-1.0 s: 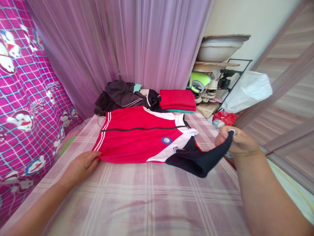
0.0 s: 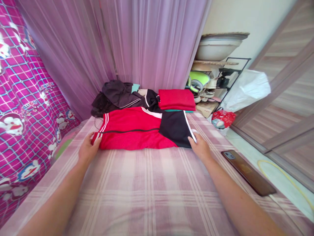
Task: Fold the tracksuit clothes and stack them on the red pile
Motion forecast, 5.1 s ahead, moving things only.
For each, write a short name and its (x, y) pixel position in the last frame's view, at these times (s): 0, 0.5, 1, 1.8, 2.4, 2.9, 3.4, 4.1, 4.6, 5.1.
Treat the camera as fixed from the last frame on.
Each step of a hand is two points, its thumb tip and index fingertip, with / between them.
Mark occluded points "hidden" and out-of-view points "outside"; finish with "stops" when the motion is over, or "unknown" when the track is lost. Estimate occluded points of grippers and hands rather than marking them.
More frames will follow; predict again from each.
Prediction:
red, navy and white tracksuit jacket: (145, 130) (145, 141) (147, 140) (145, 141) (145, 142) (144, 147) (144, 148) (145, 147) (145, 147) (146, 142)
left hand: (100, 137)/(94, 133) (92, 150)/(86, 145) (91, 147)/(88, 142) (125, 159)/(125, 147) (99, 134)/(102, 133) (102, 124)/(103, 125) (103, 122)/(102, 121) (125, 116)/(125, 115) (132, 116)/(131, 114) (121, 153)/(124, 144)
right hand: (189, 137)/(190, 132) (199, 150)/(201, 141) (168, 152)/(166, 146) (171, 153)/(168, 145) (171, 153)/(168, 146) stops

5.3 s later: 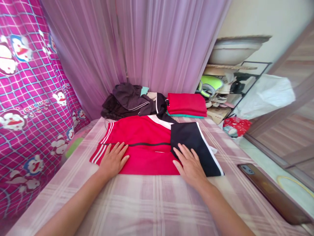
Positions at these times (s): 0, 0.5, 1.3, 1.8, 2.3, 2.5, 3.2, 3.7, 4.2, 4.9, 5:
left hand: (126, 157)/(128, 147) (127, 155)/(128, 147) (120, 153)/(121, 146) (191, 136)/(194, 127) (179, 122)/(176, 122) (163, 118)/(161, 117) (147, 134)/(145, 133) (128, 143)/(122, 129) (116, 137)/(113, 128) (110, 156)/(110, 150) (109, 155)/(110, 150)
right hand: (175, 160)/(171, 149) (175, 164)/(171, 157) (201, 148)/(197, 143) (194, 161)/(185, 158) (203, 164)/(192, 158) (206, 162)/(196, 156) (208, 161)/(202, 158) (208, 164)/(203, 160) (210, 161)/(203, 158) (215, 164)/(207, 160) (215, 165)/(207, 161)

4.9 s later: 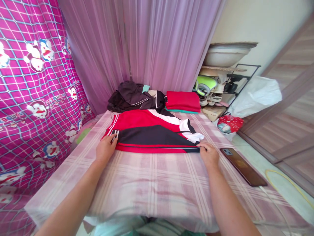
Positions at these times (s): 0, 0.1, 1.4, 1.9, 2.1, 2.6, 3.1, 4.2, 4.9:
left hand: (116, 138)/(116, 134) (116, 137)/(116, 134) (139, 139)/(137, 132) (140, 140)/(139, 133) (139, 140)/(138, 133) (130, 138)/(128, 131) stops
right hand: (201, 147)/(196, 145) (202, 148)/(196, 146) (177, 140)/(177, 135) (150, 132)/(151, 126) (158, 135)/(159, 130) (167, 138)/(167, 133) (186, 142)/(183, 135) (200, 136)/(201, 141) (189, 131)/(187, 132)

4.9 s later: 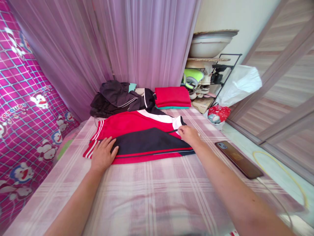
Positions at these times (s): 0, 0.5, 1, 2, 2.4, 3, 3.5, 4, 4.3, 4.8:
left hand: (117, 147)/(116, 139) (117, 147)/(116, 140) (118, 147)/(116, 140) (134, 148)/(133, 141) stops
right hand: (182, 129)/(180, 130) (169, 126)/(171, 121) (173, 124)/(175, 122) (168, 140)/(167, 135) (172, 139)/(170, 136) (172, 139)/(169, 136) (175, 140)/(172, 139) (175, 141)/(172, 142) (166, 143)/(163, 136) (179, 141)/(176, 136)

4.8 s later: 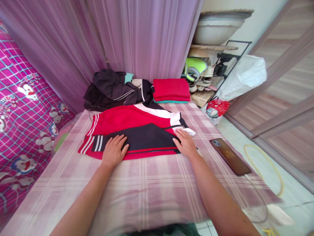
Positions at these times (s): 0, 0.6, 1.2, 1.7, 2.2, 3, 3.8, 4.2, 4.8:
red, navy and white tracksuit jacket: (139, 132) (139, 132) (141, 132) (141, 137) (140, 138) stops
left hand: (128, 145)/(128, 138) (115, 157)/(116, 150) (93, 155)/(105, 149) (91, 165)/(103, 158) (126, 146)/(126, 137) (129, 149)/(129, 138) (143, 105)/(143, 104) (141, 104)/(141, 104) (140, 103)/(141, 103)
right hand: (174, 138)/(172, 132) (185, 152)/(177, 147) (184, 147)/(176, 142) (189, 153)/(181, 151) (144, 138)/(141, 131) (149, 130)/(149, 125) (162, 122)/(158, 122) stops

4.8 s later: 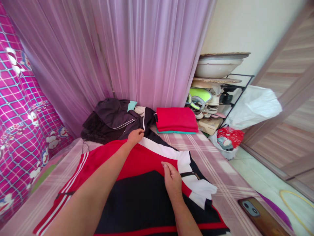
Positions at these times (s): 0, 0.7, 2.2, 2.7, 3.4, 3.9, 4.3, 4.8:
red, navy and white tracksuit jacket: (137, 185) (137, 187) (139, 192) (135, 191) (135, 196) (130, 203) (140, 187) (137, 188)
left hand: (141, 134)/(143, 133) (143, 138)/(142, 135) (94, 161)/(96, 160) (112, 166)/(115, 162) (94, 196)/(95, 179) (115, 213)/(124, 197) (113, 198)/(121, 183) (119, 197)/(125, 185)
right hand: (166, 164)/(160, 162) (165, 165)/(159, 163) (165, 165)/(161, 163) (161, 174)/(155, 170) (134, 187)/(134, 174) (150, 194)/(148, 191) (191, 198)/(195, 198) (149, 161)/(149, 162)

